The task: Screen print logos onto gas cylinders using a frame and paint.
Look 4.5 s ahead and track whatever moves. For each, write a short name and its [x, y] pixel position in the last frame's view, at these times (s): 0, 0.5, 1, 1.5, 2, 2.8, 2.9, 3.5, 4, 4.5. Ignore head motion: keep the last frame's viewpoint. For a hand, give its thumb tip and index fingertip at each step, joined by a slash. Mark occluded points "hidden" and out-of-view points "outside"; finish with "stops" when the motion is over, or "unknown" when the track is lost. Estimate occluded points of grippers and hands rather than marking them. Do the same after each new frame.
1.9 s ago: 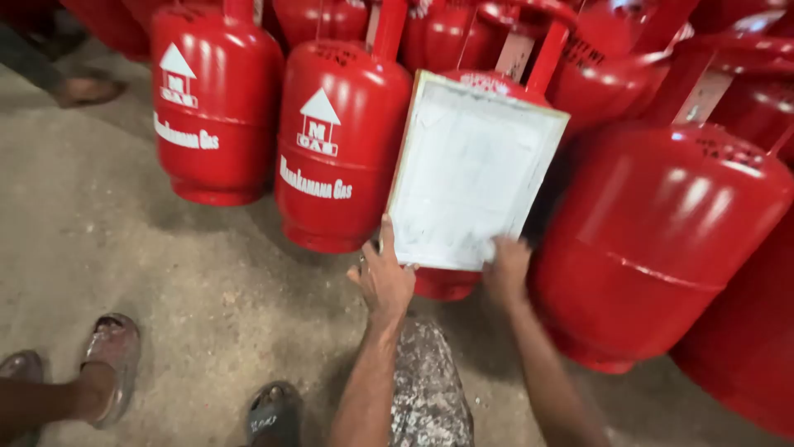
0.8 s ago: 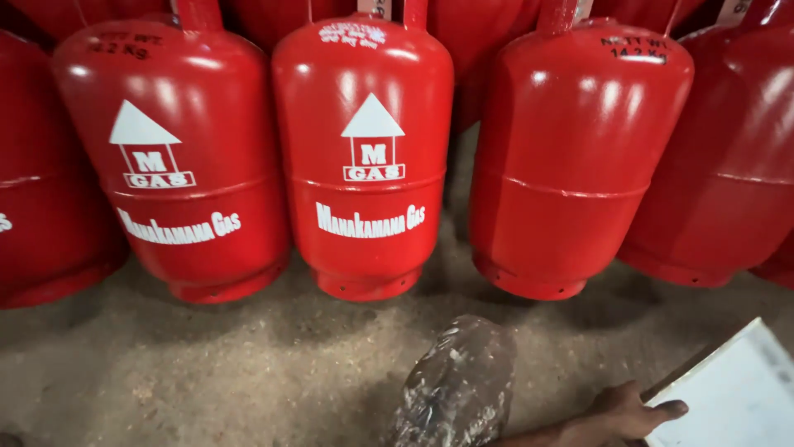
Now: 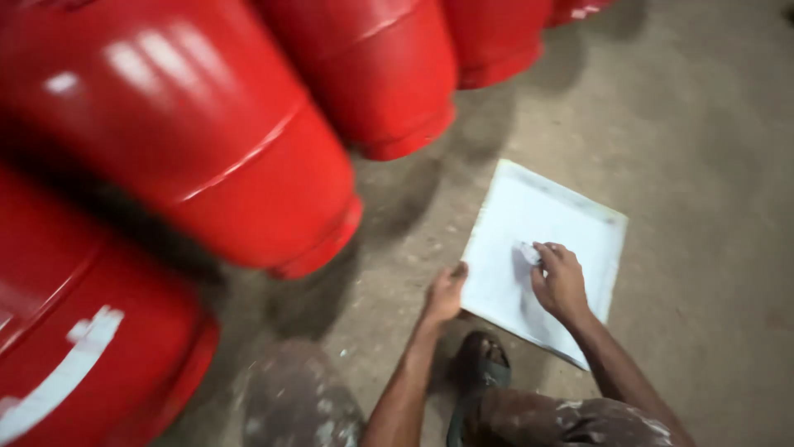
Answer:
white screen printing frame: [546, 261] [514, 222] [508, 204] [502, 199] [506, 198] [543, 150] [501, 137] [344, 73] [218, 100] [230, 93]
small paint-covered squeegee: [530, 255] [583, 255] [584, 257] [577, 253] [578, 256] [599, 196] [564, 173] [408, 47] [258, 37] [243, 113]
left hand: [468, 264]/[462, 274] [421, 292]/[413, 248] [408, 296]/[447, 273] [405, 291]/[446, 270] [410, 287]/[446, 265] [448, 294]/[448, 287] [383, 216]/[361, 198] [349, 217]/[283, 192] [276, 231]/[189, 235] [274, 223]/[188, 218]
right hand: [544, 264]/[545, 242] [602, 254]/[585, 247] [610, 263]/[590, 250] [603, 260]/[585, 247] [604, 263]/[585, 249] [627, 200]/[611, 183] [593, 173]/[577, 158] [413, 50]/[405, 33] [257, 45]/[245, 18] [260, 110]/[234, 94]

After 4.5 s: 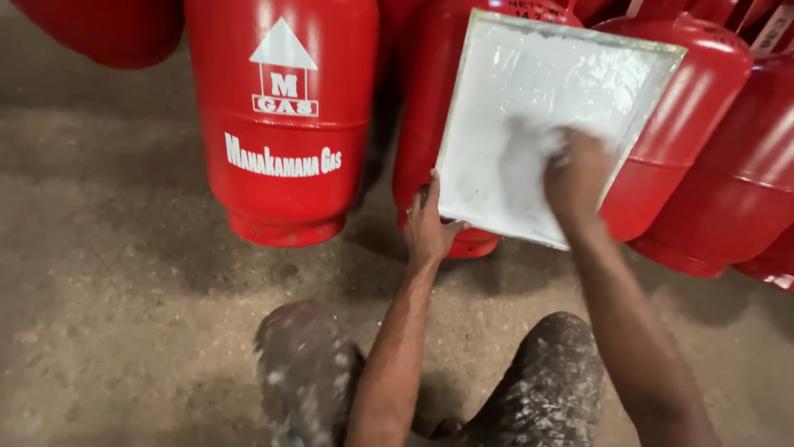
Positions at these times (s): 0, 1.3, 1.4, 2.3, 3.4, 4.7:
white screen printing frame: [550, 128] [507, 143] [503, 132] [498, 135] [489, 119] [733, 159]
small paint-covered squeegee: [546, 147] [475, 139] [446, 206] [489, 201] [504, 161] [719, 228]
left hand: [467, 225]/[430, 169] [451, 232]/[416, 184] [445, 229]/[412, 181] [456, 231]/[411, 187] [453, 233]/[414, 196] [624, 239]/[617, 192]
right hand: [557, 155]/[558, 132] [466, 151]/[462, 138] [451, 210]/[444, 191] [494, 198]/[487, 188] [502, 175]/[498, 155] [719, 228]/[731, 212]

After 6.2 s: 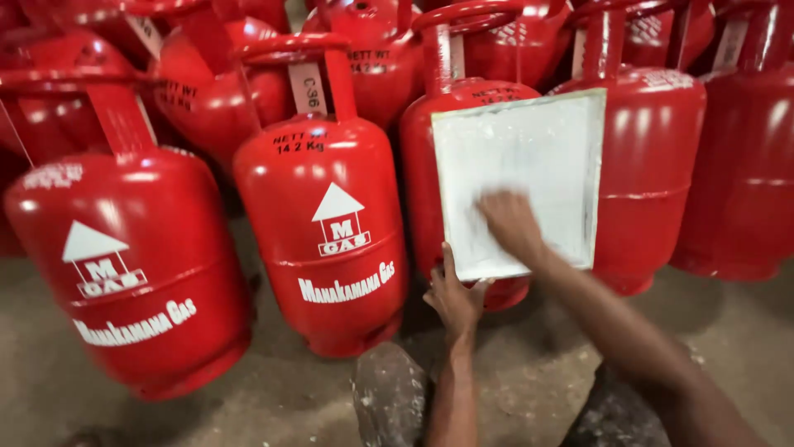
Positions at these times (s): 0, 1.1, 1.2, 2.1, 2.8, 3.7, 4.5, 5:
white screen printing frame: [521, 184] [513, 179] [516, 180] [510, 168] [508, 169] [675, 143] [674, 146] [642, 159]
small paint-covered squeegee: [491, 201] [538, 118] [533, 205] [523, 133] [557, 200] [717, 184] [616, 165] [623, 144]
left hand: [495, 281]/[446, 245] [507, 269]/[457, 243] [509, 268]/[459, 242] [508, 266]/[471, 244] [515, 259]/[467, 232] [643, 237]/[603, 204] [623, 244]/[587, 207] [612, 245]/[572, 211]
right hand: [490, 215]/[479, 205] [526, 154]/[520, 150] [528, 205]/[519, 199] [524, 157]/[523, 136] [559, 207]/[562, 192] [710, 186]/[716, 172] [614, 178]/[606, 169] [620, 167]/[608, 157]

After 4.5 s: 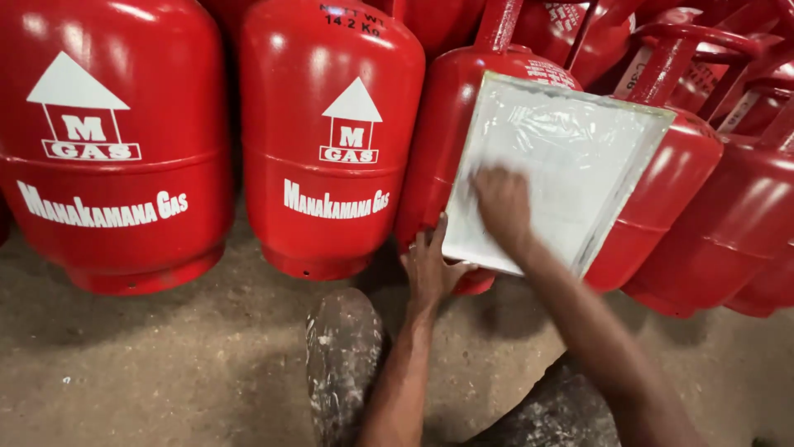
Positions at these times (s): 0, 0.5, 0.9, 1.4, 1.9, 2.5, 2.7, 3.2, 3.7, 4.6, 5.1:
white screen printing frame: [552, 174] [518, 178] [520, 176] [514, 170] [525, 171] [524, 173] [522, 168] [505, 176] [749, 246] [698, 217] [714, 218]
small paint-covered squeegee: [486, 176] [499, 153] [498, 216] [514, 196] [541, 181] [548, 149] [534, 171] [526, 209] [731, 310] [678, 263] [694, 167]
left hand: [470, 268]/[444, 216] [458, 267]/[425, 216] [468, 266]/[433, 220] [474, 258]/[436, 218] [483, 270]/[449, 234] [486, 278]/[462, 249] [485, 279]/[458, 248] [481, 276]/[450, 242] [661, 308]/[665, 263] [615, 288]/[594, 241] [629, 293]/[610, 244]
right hand: [480, 191]/[474, 177] [488, 181]/[479, 164] [490, 226]/[484, 212] [508, 209]/[503, 195] [533, 194]/[529, 186] [536, 168]/[545, 149] [525, 185]/[537, 164] [522, 219]/[526, 202] [730, 300]/[738, 293] [678, 273]/[684, 258] [672, 192]/[668, 181]

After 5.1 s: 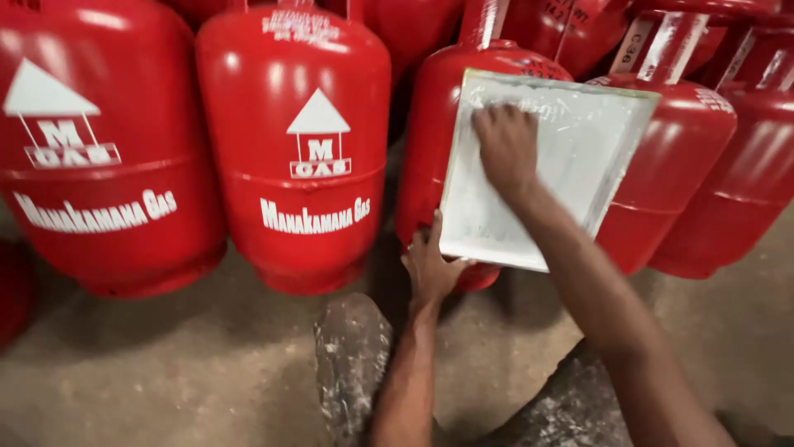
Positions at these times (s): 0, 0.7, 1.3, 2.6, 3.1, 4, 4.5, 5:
white screen printing frame: [543, 170] [550, 159] [632, 177] [727, 229] outside outside [539, 204] [287, 83]
small paint-covered squeegee: [499, 114] [539, 217] [643, 244] [733, 261] outside outside [441, 248] [224, 162]
left hand: [476, 266]/[441, 213] [517, 271]/[462, 232] [607, 287]/[570, 254] [715, 316]/[719, 294] outside [692, 326]/[696, 274] [416, 259]/[416, 214] [231, 184]/[178, 132]
right hand: [485, 146]/[478, 134] [523, 225]/[517, 213] [640, 241]/[635, 230] [725, 265]/[733, 251] outside [779, 320]/outside [429, 267]/[430, 244] [226, 160]/[217, 144]

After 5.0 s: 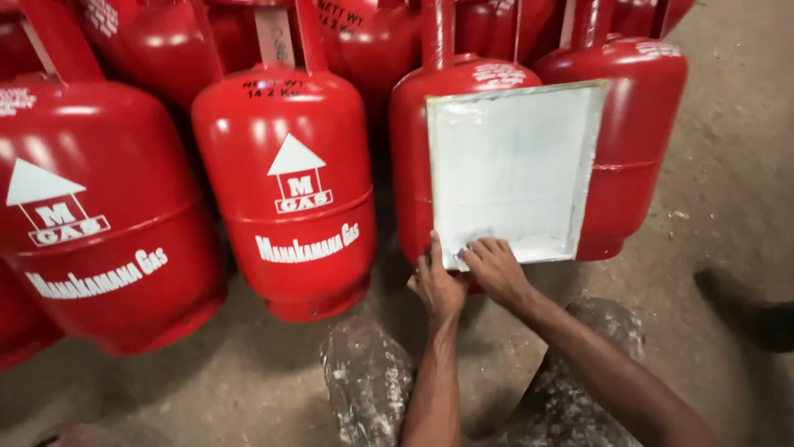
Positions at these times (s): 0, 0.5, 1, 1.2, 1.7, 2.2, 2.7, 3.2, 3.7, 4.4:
white screen printing frame: [514, 174] [404, 204] [403, 208] [400, 209] [394, 207] [382, 212] [368, 234] [634, 199] [707, 242] [540, 175]
small paint-covered squeegee: [471, 251] [408, 262] [425, 254] [400, 149] [402, 153] [408, 174] [427, 255] [685, 261] [781, 291] [600, 194]
left hand: [473, 269]/[433, 236] [400, 287]/[354, 263] [398, 290]/[349, 270] [398, 293]/[348, 273] [392, 293]/[344, 275] [387, 305]/[338, 288] [374, 323]/[315, 306] [566, 291]/[534, 254] [640, 299]/[622, 248] [525, 275]/[472, 246]
right hand: [472, 249]/[464, 237] [410, 260]/[399, 251] [422, 252]/[413, 246] [405, 173]/[399, 168] [413, 175]/[401, 167] [418, 194]/[405, 178] [418, 265]/[423, 245] [684, 269]/[691, 251] [777, 297]/[783, 276] [589, 197]/[597, 184]

